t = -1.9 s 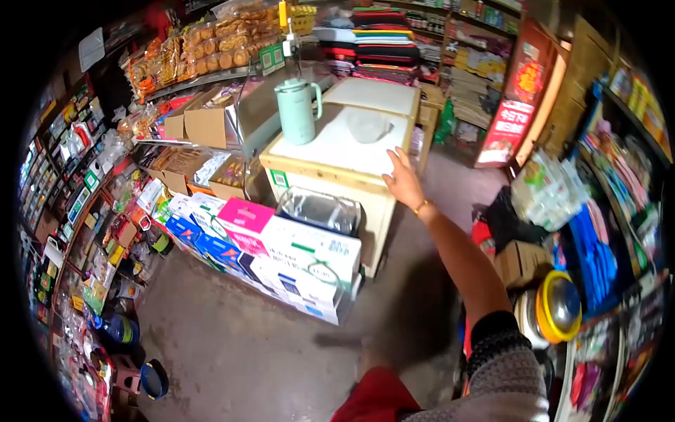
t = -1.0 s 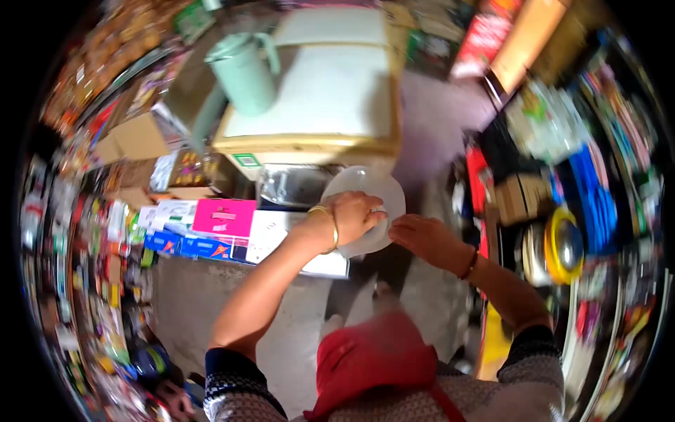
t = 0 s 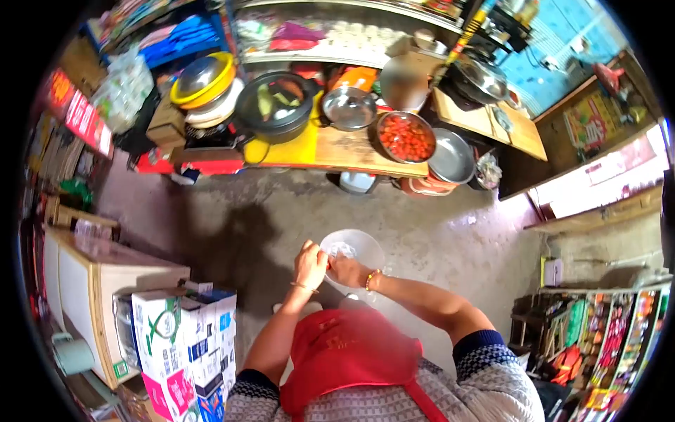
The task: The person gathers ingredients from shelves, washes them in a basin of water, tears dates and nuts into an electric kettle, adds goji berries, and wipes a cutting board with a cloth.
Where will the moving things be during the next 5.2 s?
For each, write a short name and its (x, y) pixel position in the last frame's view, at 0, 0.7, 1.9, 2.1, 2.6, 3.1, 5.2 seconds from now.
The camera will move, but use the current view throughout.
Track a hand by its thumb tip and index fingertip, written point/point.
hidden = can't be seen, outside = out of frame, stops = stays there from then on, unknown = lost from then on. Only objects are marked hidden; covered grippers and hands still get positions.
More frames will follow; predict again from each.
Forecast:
translucent plastic bowl: (352, 256) (450, 208) (443, 117) (456, 120) (472, 132) (470, 141) hidden
left hand: (322, 251)/(318, 256) (425, 207)/(421, 209) (424, 119)/(422, 121) (438, 123)/(436, 125) (458, 131)/(456, 131) (473, 134)/(471, 133) (420, 170)/(418, 171)
right hand: (327, 269)/(330, 262) (426, 220)/(428, 216) (413, 147)/(411, 147) (441, 140)/(442, 141) (478, 127)/(475, 128) (464, 147)/(463, 147) (457, 159)/(456, 160)

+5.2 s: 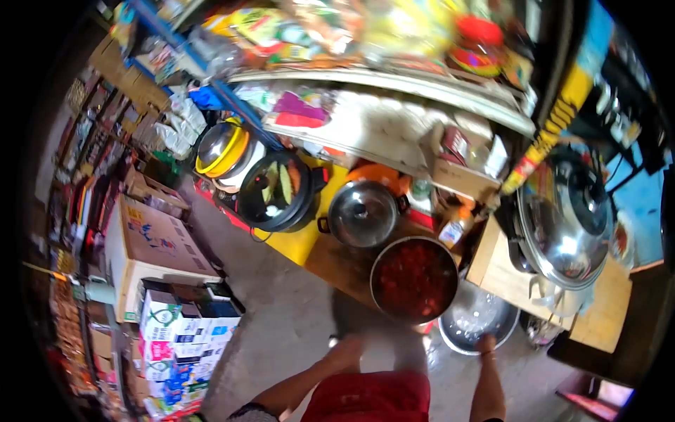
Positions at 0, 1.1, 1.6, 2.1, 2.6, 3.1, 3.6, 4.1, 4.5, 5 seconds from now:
mint green electric kettle: (100, 292) (100, 292) (100, 292) (100, 292) (100, 292) (100, 285) (100, 277) (89, 270) stops
round mint green kettle lid: hidden (74, 289) (76, 287) (83, 269) (111, 262) stops
left hand: (362, 351)/(363, 348) (134, 316)/(133, 309) (152, 352)/(151, 350) (112, 300)/(113, 301) (104, 297)/(105, 296) (109, 288)/(110, 288) (94, 268)/(95, 270) (91, 260)/(89, 262) stops
right hand: (471, 332)/(473, 330) (130, 315)/(125, 317) (85, 289)/(79, 286) (82, 267)/(85, 272) (94, 277)/(95, 278) (93, 271)/(94, 269) (93, 264)/(95, 264) (91, 258)/(90, 262) stops

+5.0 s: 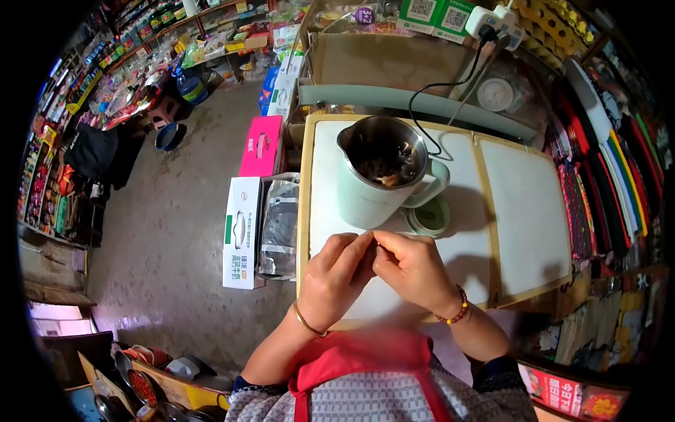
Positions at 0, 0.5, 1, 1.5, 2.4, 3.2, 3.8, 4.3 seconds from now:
handful of dried red dates: (353, 246) (344, 249) (352, 205) (361, 155) (389, 140) (373, 128) (366, 140) (368, 137)
left hand: (371, 256)/(370, 233) (359, 248)/(357, 231) (376, 225)/(378, 201) (381, 144)/(380, 141) (394, 145)/(387, 134) (366, 116)/(374, 124) (387, 145)/(387, 143) (388, 145)/(390, 142)
right hand: (378, 249)/(383, 251) (370, 248)/(360, 239) (381, 220)/(371, 201) (393, 151)/(377, 137) (397, 141)/(399, 133) (403, 137)/(398, 129) (395, 145)/(394, 130) (400, 142)/(400, 124)

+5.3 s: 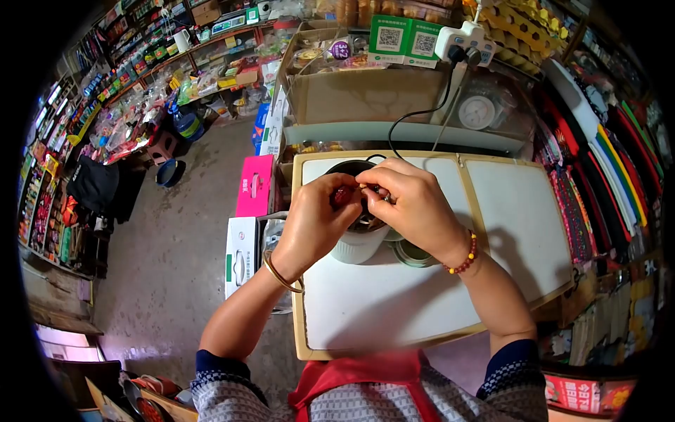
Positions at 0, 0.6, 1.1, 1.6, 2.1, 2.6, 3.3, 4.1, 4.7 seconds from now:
handful of dried red dates: (345, 195) (347, 191) (342, 191) (349, 192) (350, 183) (356, 185) (344, 176) (361, 182) (356, 181)
left hand: (357, 200)/(352, 186) (361, 194)/(356, 176) (355, 202)/(356, 191) (360, 195)/(356, 178) (359, 192)/(361, 179) (360, 190)/(361, 176) (358, 182)/(356, 179) (358, 193)/(362, 167) (356, 198)/(365, 177)
right hand: (371, 191)/(367, 184) (371, 186)/(371, 176) (367, 197)/(368, 187) (365, 191)/(366, 180) (369, 193)/(366, 174) (387, 196)/(379, 179) (376, 170)/(371, 151) (368, 181)/(355, 180) (364, 191)/(347, 194)

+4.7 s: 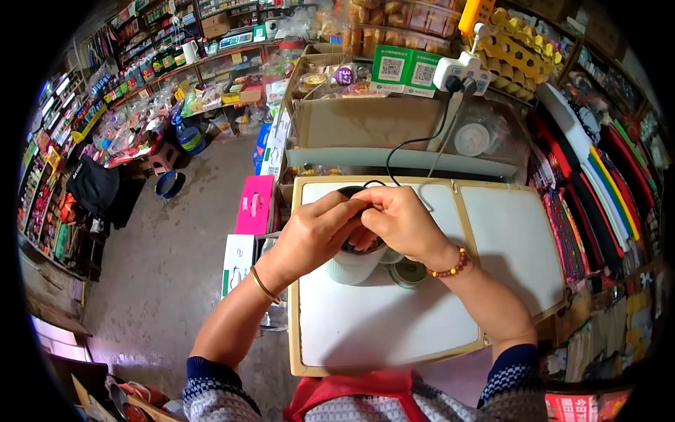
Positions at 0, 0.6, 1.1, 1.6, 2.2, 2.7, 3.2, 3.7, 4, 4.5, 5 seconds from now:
handful of dried red dates: (357, 206) (353, 205) (336, 195) (332, 194) (327, 194) (336, 196) (349, 200) (352, 200) (345, 202) (366, 191) (366, 195)
left hand: (356, 221)/(366, 202) (361, 216)/(353, 198) (340, 201)/(336, 186) (345, 216)/(345, 197) (318, 187)/(327, 186) (340, 201)/(338, 200) (353, 208)/(351, 198) (348, 201)/(356, 207) (349, 205)/(351, 200) (351, 206)/(353, 193) (350, 203)/(351, 194)
right hand: (364, 215)/(348, 218) (358, 207)/(346, 200) (349, 201)/(333, 197) (350, 205)/(334, 209) (354, 209)/(341, 195) (351, 200)/(347, 196) (358, 206)/(361, 195) (369, 200)/(366, 199) (370, 208)/(367, 193) (373, 196)/(369, 186) (374, 202)/(369, 190)

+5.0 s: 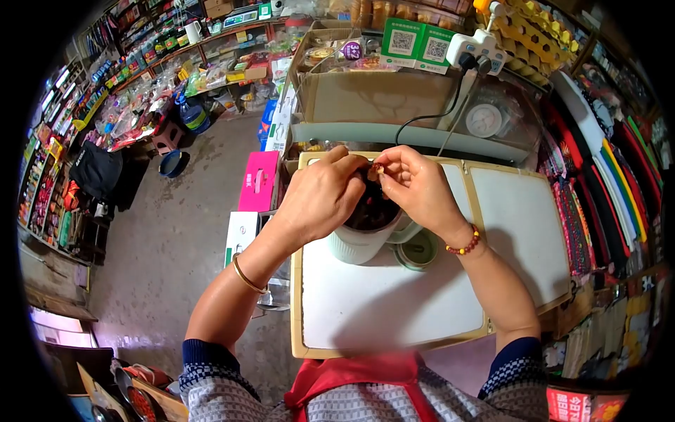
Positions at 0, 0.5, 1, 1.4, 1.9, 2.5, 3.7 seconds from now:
handful of dried red dates: (374, 170) (369, 183) (365, 180) (361, 187) (363, 187) (367, 186) (366, 178)
left hand: (357, 178)/(358, 168) (363, 185)/(360, 178) (356, 177)/(357, 184) (355, 178)/(362, 190) (360, 180)/(361, 195) (362, 194)/(365, 177) (362, 184)/(360, 173)
right hand: (383, 177)/(378, 165) (374, 185)/(373, 178) (377, 176)/(374, 169) (407, 161)/(400, 161) (375, 191)/(364, 175) (376, 184)/(378, 174) (369, 184)/(362, 172)

